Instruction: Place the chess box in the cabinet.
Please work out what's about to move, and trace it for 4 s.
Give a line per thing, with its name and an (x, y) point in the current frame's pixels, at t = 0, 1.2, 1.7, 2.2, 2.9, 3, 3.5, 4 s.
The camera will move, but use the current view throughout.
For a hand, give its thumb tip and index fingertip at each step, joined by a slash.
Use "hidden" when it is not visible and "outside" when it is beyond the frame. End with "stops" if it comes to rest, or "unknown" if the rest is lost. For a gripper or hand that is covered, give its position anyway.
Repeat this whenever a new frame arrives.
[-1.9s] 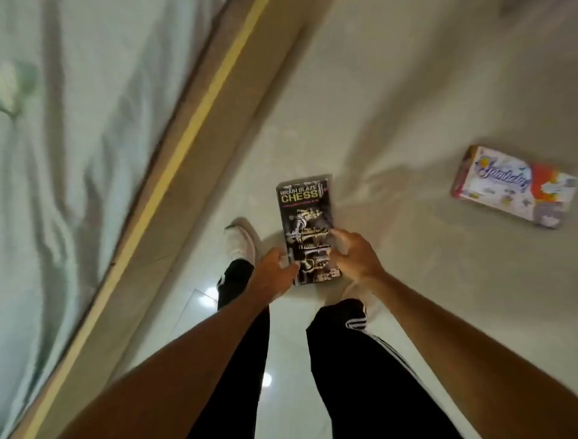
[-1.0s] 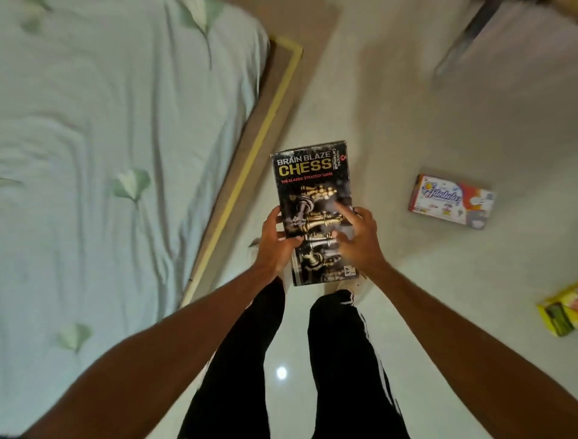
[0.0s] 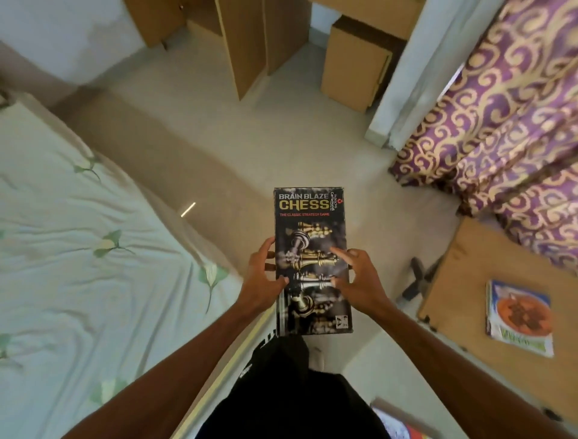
black chess box: (312, 260) outside outside outside outside outside outside outside
left hand: (291, 277)/(276, 239) (142, 9)/outside outside outside outside outside outside outside
right hand: (335, 279)/(332, 248) (172, 6)/outside outside outside outside outside outside outside

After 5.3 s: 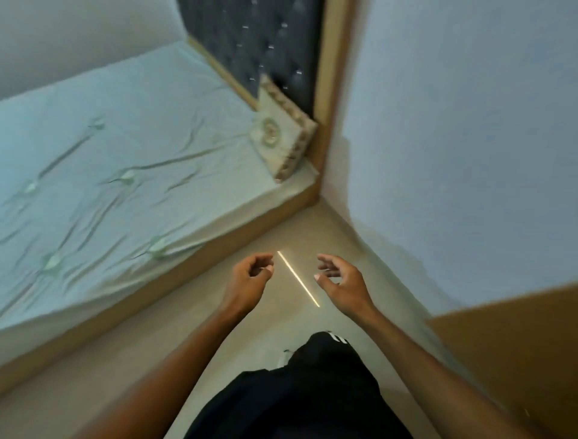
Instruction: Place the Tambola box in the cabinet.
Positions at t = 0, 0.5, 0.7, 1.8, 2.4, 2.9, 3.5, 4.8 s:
left hand: (272, 268)/(274, 258) (35, 308)/(31, 299) outside outside outside outside outside outside
right hand: (317, 275)/(317, 258) (80, 271)/(71, 259) outside outside outside outside outside outside

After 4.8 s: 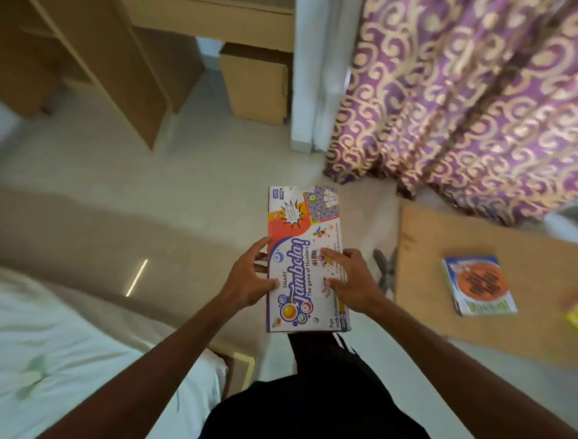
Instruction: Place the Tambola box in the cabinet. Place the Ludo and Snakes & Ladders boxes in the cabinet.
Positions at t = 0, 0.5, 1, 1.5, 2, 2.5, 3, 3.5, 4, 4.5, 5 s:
white Tambola box: (306, 258) (143, 160) outside outside outside outside outside outside outside outside hidden
left hand: (282, 284)/(272, 240) (134, 183)/(108, 164) outside outside outside outside outside outside outside outside outside
right hand: (328, 279)/(325, 250) (173, 165)/(159, 150) (31, 119)/(14, 110) outside outside outside outside outside outside outside outside

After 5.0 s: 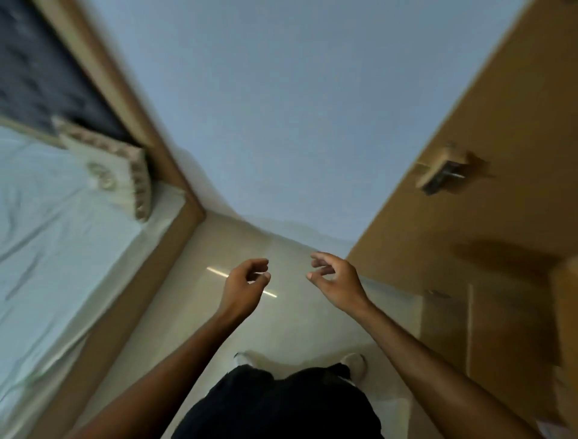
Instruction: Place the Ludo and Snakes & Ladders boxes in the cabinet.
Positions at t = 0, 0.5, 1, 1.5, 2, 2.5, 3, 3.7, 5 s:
left hand: (267, 275)/(269, 263) outside outside unknown
right hand: (308, 276)/(310, 257) (35, 332)/(27, 318) outside outside unknown

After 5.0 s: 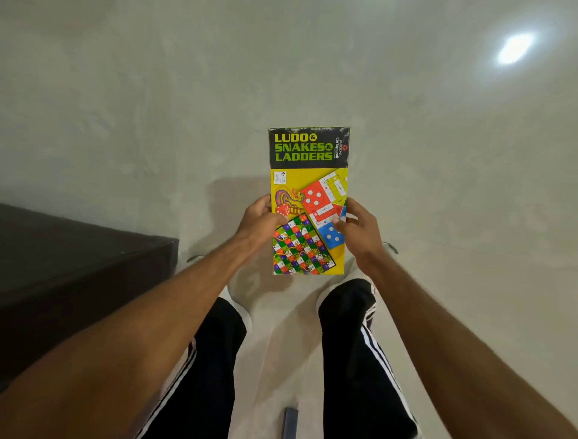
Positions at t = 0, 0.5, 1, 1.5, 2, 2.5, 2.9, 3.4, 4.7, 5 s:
yellow Ludo and Snakes & Ladders box: (309, 201) outside hidden hidden hidden hidden hidden hidden hidden hidden

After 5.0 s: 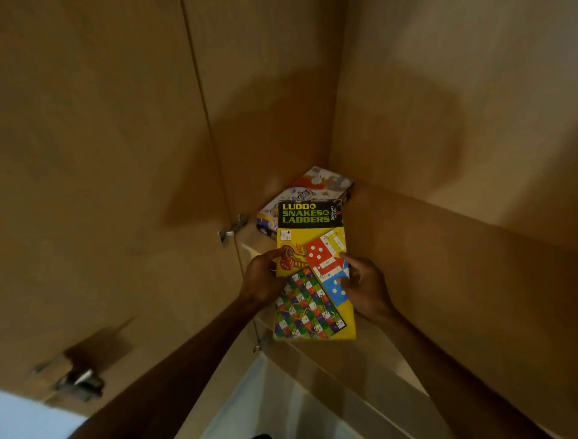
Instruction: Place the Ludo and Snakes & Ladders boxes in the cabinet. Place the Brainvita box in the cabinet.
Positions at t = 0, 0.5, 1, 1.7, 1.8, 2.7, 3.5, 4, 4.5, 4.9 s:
yellow Ludo and Snakes & Ladders box: (313, 269) (309, 203) (309, 186) (310, 191) (310, 191) hidden hidden hidden hidden hidden
left hand: (296, 271)/(290, 250) (287, 235)/(296, 201) (270, 222)/(278, 205) (255, 291)/(259, 278) (243, 330)/(246, 317) unknown
right hand: (341, 279)/(341, 256) (329, 221)/(331, 208) (305, 225)/(307, 214) (300, 269)/(295, 261) (288, 302)/(283, 292) unknown

